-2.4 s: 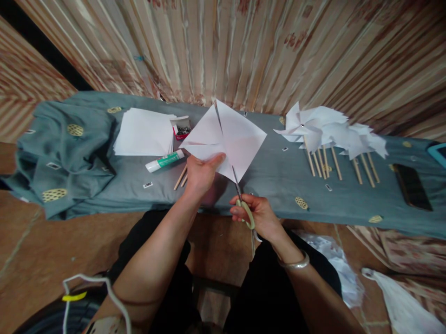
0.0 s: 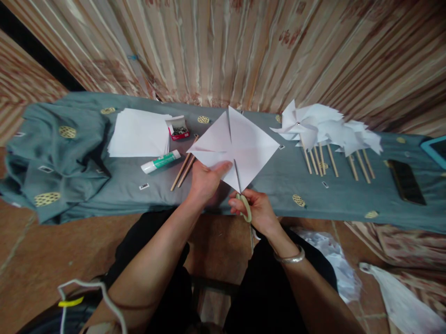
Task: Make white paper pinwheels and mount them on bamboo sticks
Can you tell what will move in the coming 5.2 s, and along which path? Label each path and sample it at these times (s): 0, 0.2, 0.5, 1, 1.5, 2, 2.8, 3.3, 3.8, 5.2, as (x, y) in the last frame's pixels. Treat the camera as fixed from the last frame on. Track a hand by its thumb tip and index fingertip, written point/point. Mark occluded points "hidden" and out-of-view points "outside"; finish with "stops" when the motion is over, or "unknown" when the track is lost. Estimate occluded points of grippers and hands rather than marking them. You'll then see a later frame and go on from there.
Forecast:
white paper square with diagonal slits: (233, 148) (231, 150) (233, 151) (233, 151) (234, 153) (228, 150) (249, 185) (252, 175) (254, 164) (217, 138)
scissors with pale green handles: (241, 196) (241, 196) (242, 195) (242, 195) (242, 195) (239, 199) (295, 177) (293, 178) (290, 172) (249, 202)
left hand: (232, 164)/(226, 159) (232, 164)/(225, 158) (233, 166)/(227, 160) (234, 166)/(226, 160) (234, 166)/(227, 162) (230, 162)/(223, 156) (240, 192)/(236, 182) (237, 169)/(243, 175) (250, 174)/(249, 167) (222, 154)/(207, 133)
right hand: (225, 201)/(231, 201) (225, 200)/(231, 202) (225, 201)/(231, 198) (226, 201)/(232, 200) (226, 202)/(233, 200) (225, 206)/(228, 203) (285, 176)/(272, 176) (275, 179)/(276, 173) (272, 171)/(274, 168) (248, 207)/(235, 209)

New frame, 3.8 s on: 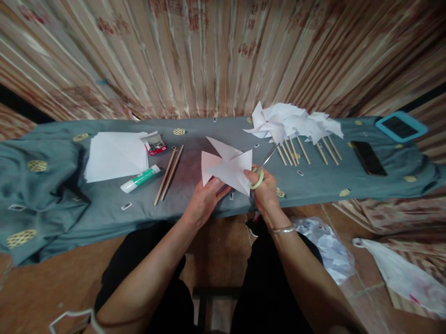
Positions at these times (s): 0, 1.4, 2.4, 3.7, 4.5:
white paper square with diagonal slits: (227, 167) (189, 150) (201, 154) (200, 151) (199, 150)
scissors with pale green handles: (261, 169) (227, 203) (229, 200) stops
left hand: (221, 178)/(223, 171) (195, 164)/(179, 146) (206, 169)/(191, 151) (203, 169)/(192, 155) (202, 168)/(190, 154)
right hand: (245, 171)/(249, 168) (224, 209)/(218, 212) (225, 204)/(218, 205) (219, 212)/(220, 209) (216, 214)/(219, 208)

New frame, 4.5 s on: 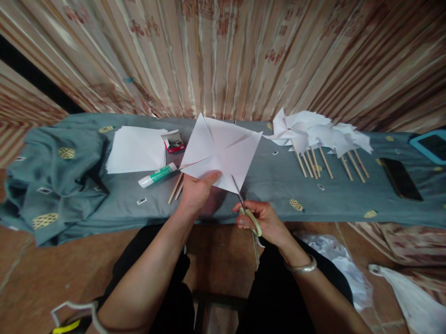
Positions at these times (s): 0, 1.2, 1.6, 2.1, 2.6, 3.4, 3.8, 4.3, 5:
white paper square with diagonal slits: (220, 152) (230, 159) (230, 159) (233, 161) (235, 163) (235, 164) (236, 164) (235, 166) (230, 177)
scissors with pale green handles: (244, 207) (245, 205) (246, 206) (248, 205) (249, 204) (248, 203) (249, 203) (249, 205) (284, 190)
left hand: (222, 171)/(211, 155) (230, 178)/(223, 165) (231, 178)/(224, 170) (233, 180)/(227, 172) (235, 182)/(228, 173) (235, 183)/(229, 174) (236, 184)/(230, 176) (235, 184)/(228, 176) (233, 189)/(228, 180)
right hand: (234, 221)/(235, 214) (234, 219)/(236, 212) (235, 217)/(236, 211) (236, 215)/(238, 211) (235, 215)/(238, 212) (235, 215)/(238, 210) (235, 213)/(237, 209) (236, 215)/(237, 211) (272, 200)/(278, 190)

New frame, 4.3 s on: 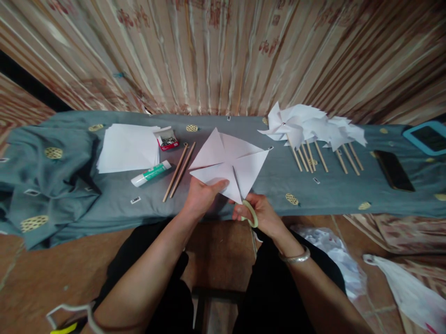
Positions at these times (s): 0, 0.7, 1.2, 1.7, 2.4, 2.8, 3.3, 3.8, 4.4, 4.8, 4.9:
white paper square with diagonal slits: (229, 161) (225, 173) (223, 176) (223, 176) (223, 176) (223, 176) (223, 176) (223, 176) (220, 178) stops
scissors with pale green handles: (243, 200) (279, 185) (278, 171) stops
left hand: (229, 181)/(223, 172) (227, 185)/(223, 177) (199, 190)/(197, 170) (201, 191)/(206, 180) (200, 182)/(203, 183) (201, 180)/(204, 180) (194, 184)/(202, 178) (187, 188)/(200, 177) (221, 190)/(227, 179) (226, 192)/(226, 178) (225, 192)/(226, 178)
right hand: (230, 212)/(232, 207) (267, 196)/(274, 186) (279, 180)/(281, 173) (219, 189)/(214, 173) (212, 189)/(209, 174) unknown

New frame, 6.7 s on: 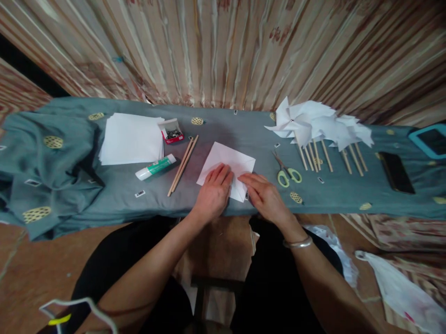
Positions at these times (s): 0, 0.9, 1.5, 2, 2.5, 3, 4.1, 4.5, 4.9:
green and white glue stick: (156, 167) (156, 167) (156, 167) (156, 167) (156, 167) (156, 167) (156, 167) (155, 177) (230, 191)
left hand: (229, 187)/(233, 175) (230, 186)/(234, 175) (230, 186)/(233, 175) (230, 186)/(232, 174) (230, 186)/(233, 175) (230, 186)/(233, 175) (219, 166)/(222, 138) (178, 149)/(169, 120) (231, 196)/(233, 184)
right hand: (249, 185)/(235, 179) (251, 204)/(237, 201) (261, 183)/(251, 174) (246, 175)/(241, 164) (247, 174)/(246, 162) (252, 170)/(252, 161) (190, 157)/(185, 135) (169, 172)/(162, 165) (235, 194)/(234, 182)

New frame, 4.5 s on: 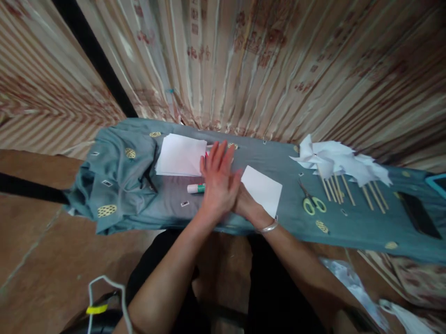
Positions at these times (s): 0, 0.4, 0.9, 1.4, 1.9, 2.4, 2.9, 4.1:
green and white glue stick: (199, 188) (268, 211) (287, 202) (285, 183) (273, 186) stops
left hand: (238, 170)/(233, 147) (276, 215)/(273, 204) (295, 202)/(289, 212) (261, 199)/(265, 193) stops
right hand: (217, 187)/(210, 180) (280, 214)/(277, 203) (296, 194)/(292, 191) (288, 182)/(290, 176) (274, 188)/(274, 177) (266, 189)/(266, 182) (266, 188)/(265, 183) (264, 190)/(263, 184)

